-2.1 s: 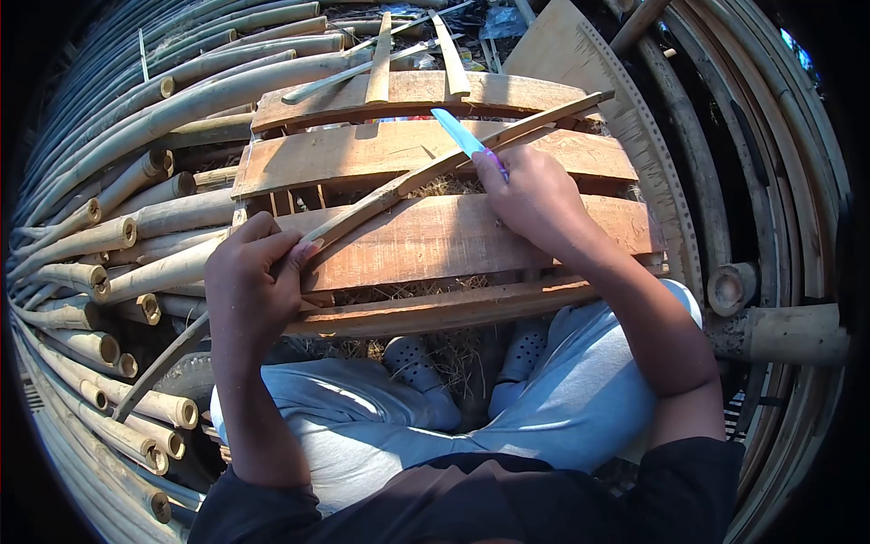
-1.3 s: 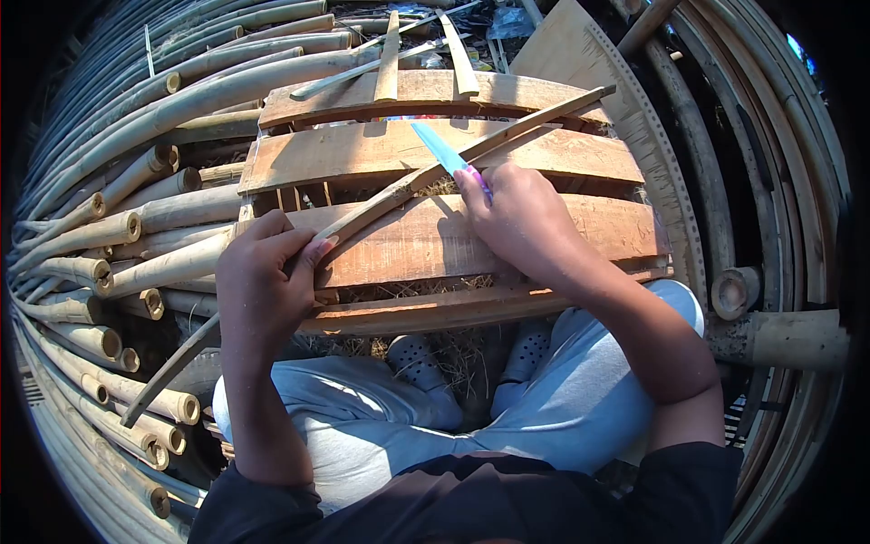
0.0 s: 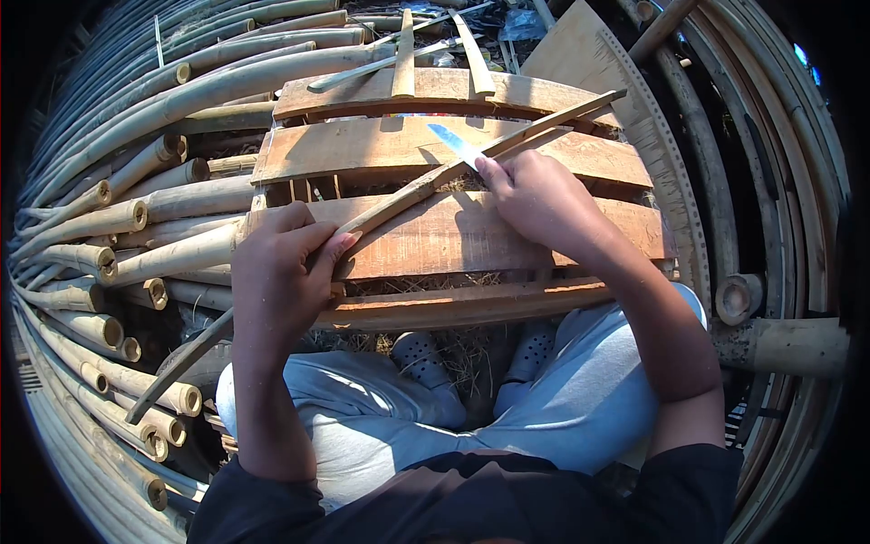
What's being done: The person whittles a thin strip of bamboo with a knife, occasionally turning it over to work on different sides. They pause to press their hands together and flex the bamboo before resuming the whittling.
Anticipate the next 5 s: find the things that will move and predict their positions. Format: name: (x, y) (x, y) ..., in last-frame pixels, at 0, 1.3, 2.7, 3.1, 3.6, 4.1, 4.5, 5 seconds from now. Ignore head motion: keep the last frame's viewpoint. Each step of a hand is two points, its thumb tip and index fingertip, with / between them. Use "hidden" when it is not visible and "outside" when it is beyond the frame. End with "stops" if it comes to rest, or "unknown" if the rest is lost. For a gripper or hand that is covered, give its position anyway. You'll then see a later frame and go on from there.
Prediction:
long thin bamboo strip: (370, 218) (354, 211) (491, 269) (468, 264) stops
knife with pink-purple handle: (473, 156) (533, 123) (615, 186) (641, 211) (618, 194) (638, 182) (608, 194) (603, 193)
left hand: (346, 241)/(337, 232) (291, 261)/(289, 240) (438, 290)/(419, 279) (432, 297)/(432, 268) (421, 295)/(424, 264) (428, 295)/(429, 268) (428, 298)/(430, 271) (423, 296)/(423, 265)
right hand: (492, 158)/(516, 195) (534, 141)/(552, 131) (615, 218)/(634, 204) (654, 220)/(651, 221) (634, 195)/(638, 214) (637, 183)/(640, 205) (612, 200)/(616, 218) (624, 194)/(628, 216)

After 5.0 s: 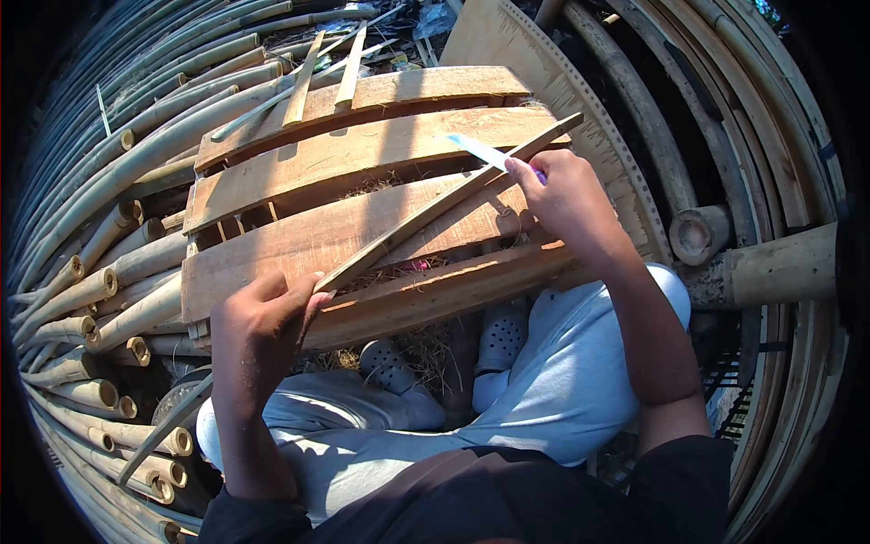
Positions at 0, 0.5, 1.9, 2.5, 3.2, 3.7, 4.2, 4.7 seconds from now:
long thin bamboo strip: (355, 265) (350, 268) (347, 269) (335, 266) (326, 262) stops
knife with pink-purple handle: (499, 160) (516, 152) (521, 147) (508, 149) (511, 144) (492, 152) (493, 148) (498, 130)
left hand: (323, 304)/(315, 275) (320, 305)/(311, 280) (318, 301)/(310, 280) (300, 298)/(294, 283) (290, 297)/(283, 284) (288, 300)/(280, 282) (288, 298)/(283, 283) (293, 293)/(286, 283)
right hand: (520, 155)/(536, 177) (524, 152)/(540, 169) (519, 150)/(539, 186) (512, 149)/(531, 184) (510, 141)/(536, 181) (495, 153)/(521, 186) (492, 149)/(520, 184) (504, 129)/(526, 158)

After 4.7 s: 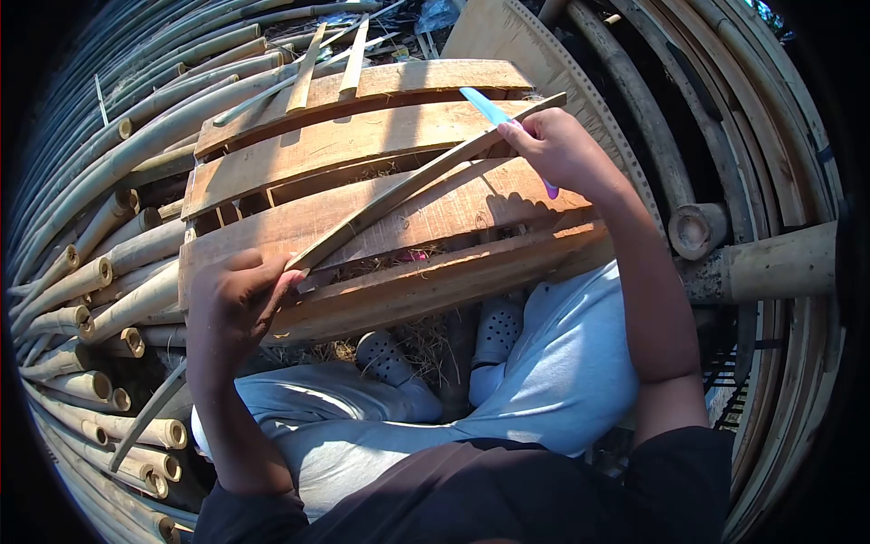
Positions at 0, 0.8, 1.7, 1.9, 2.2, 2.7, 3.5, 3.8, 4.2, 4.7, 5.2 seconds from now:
long thin bamboo strip: (326, 245) (315, 255) (322, 257) (327, 257) (332, 258) (361, 255) (367, 233) (382, 250) (400, 260) (417, 239) (417, 203)
knife with pink-purple handle: (503, 121) (584, 60) (596, 46) (595, 44) (605, 45) (625, 46) (553, 122) (566, 134) (583, 147) (555, 179) (592, 200)
left hand: (295, 278)/(288, 268) (296, 280)/(276, 283) (306, 282)/(283, 285) (312, 283)/(287, 285) (313, 284)/(293, 284) (327, 286)/(319, 273) (327, 267)/(324, 253) (346, 283)/(344, 256) (359, 293)/(356, 270) (363, 266)/(347, 258) (381, 219)/(351, 221)
right hand: (509, 120)/(530, 149) (575, 57)/(591, 66) (611, 58)/(606, 53) (603, 59)/(602, 52) (574, 39)/(587, 29) (628, 18)/(621, 31) (555, 128)/(571, 135) (562, 149)/(583, 140) (584, 168)/(595, 161) (579, 199)/(572, 179) (623, 203)/(609, 185)

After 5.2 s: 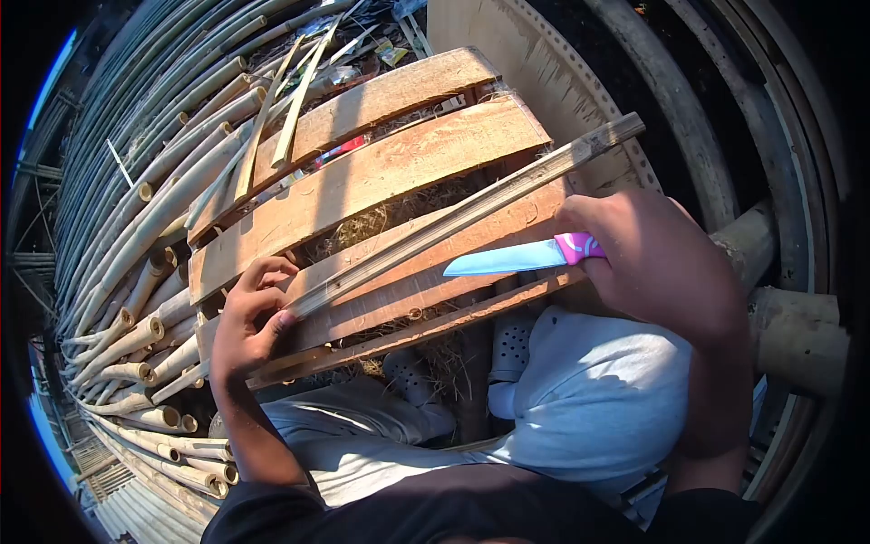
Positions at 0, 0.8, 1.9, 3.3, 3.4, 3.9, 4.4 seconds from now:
long thin bamboo strip: (347, 282) (325, 312) (343, 345) (353, 362) (360, 360) (367, 357) (370, 358)
knife with pink-purple handle: (551, 253) (532, 301) (535, 336) (557, 258) (595, 232) (591, 246) (519, 289)
left hand: (302, 318)/(289, 314) (319, 354)/(291, 321) (313, 382)/(307, 376) (334, 383)/(322, 365) (337, 382)/(324, 365) (339, 380)/(321, 372) (349, 382)/(327, 375)
right hand: (600, 252)/(580, 224) (551, 299)/(553, 288) (562, 335)/(561, 331) (577, 266)/(587, 280) (590, 254)/(600, 264) (598, 257)/(602, 282) (545, 293)/(553, 311)

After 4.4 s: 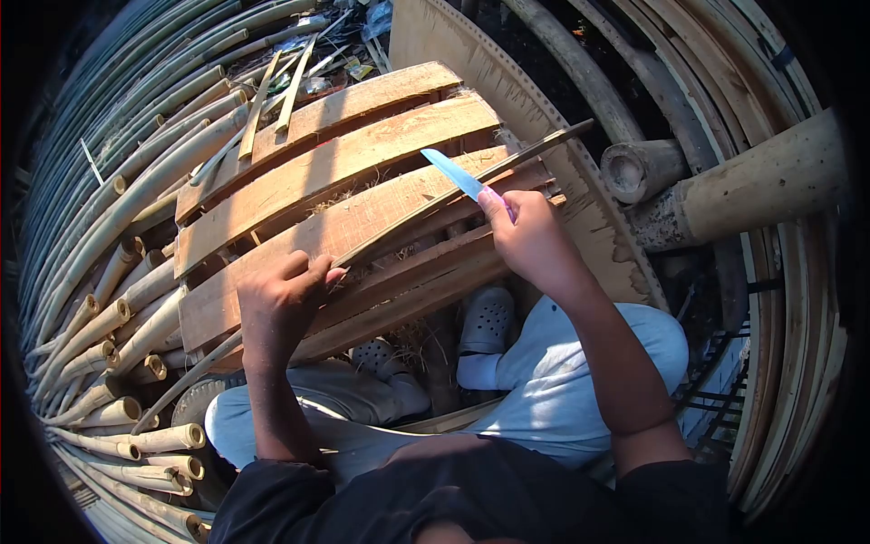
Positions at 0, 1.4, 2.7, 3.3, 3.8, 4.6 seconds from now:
knife with pink-purple handle: (477, 190) (468, 185) (466, 188) (519, 158) (534, 161) (454, 205)
right hand: (497, 185)/(505, 211) (471, 196)/(486, 217) (482, 185)/(499, 214) (519, 169)/(527, 192) (525, 173)/(536, 199) (466, 206)/(482, 228)

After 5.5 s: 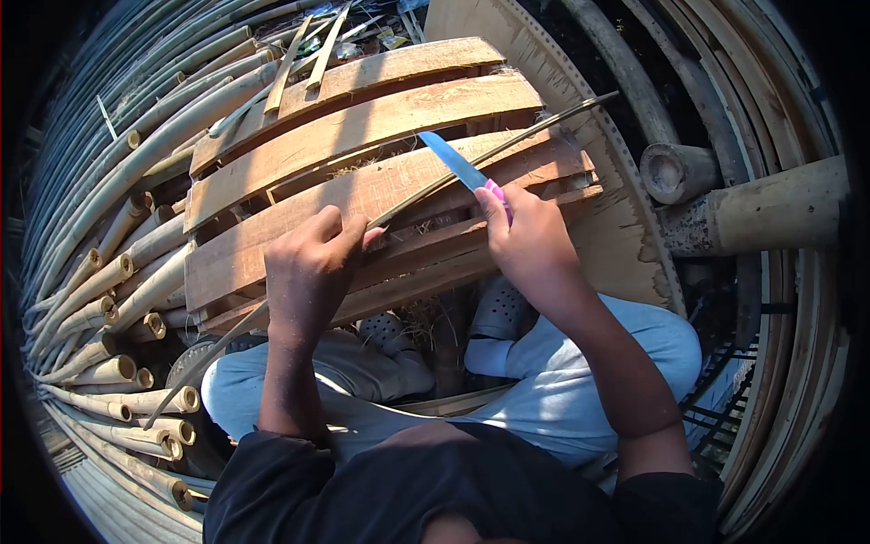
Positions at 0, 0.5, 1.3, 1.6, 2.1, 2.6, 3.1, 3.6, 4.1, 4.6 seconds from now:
long thin bamboo strip: (381, 220) (379, 218) (423, 227) (421, 217) (393, 201) (393, 180) (401, 186) (396, 190) (391, 194) (385, 197)
knife with pink-purple handle: (476, 181) (449, 208) (481, 178) (528, 137) (512, 146) (548, 116) (539, 141) (544, 139) (474, 172) (521, 150)
left hand: (374, 238)/(355, 233) (376, 235)/(350, 236) (398, 256)/(387, 243) (333, 284)/(331, 267) (302, 250)/(294, 241) (306, 226)/(294, 218) (349, 217)/(333, 206) (357, 219)/(335, 212) (356, 219)/(335, 212) (346, 217)/(336, 206)
right hand: (486, 188)/(503, 215) (461, 212)/(480, 235) (492, 183)/(493, 178) (534, 153)/(533, 143) (513, 159)/(519, 144) (558, 133)/(557, 150) (552, 147)/(552, 149) (539, 150)/(548, 157) (491, 178)/(499, 183) (519, 161)/(522, 170)

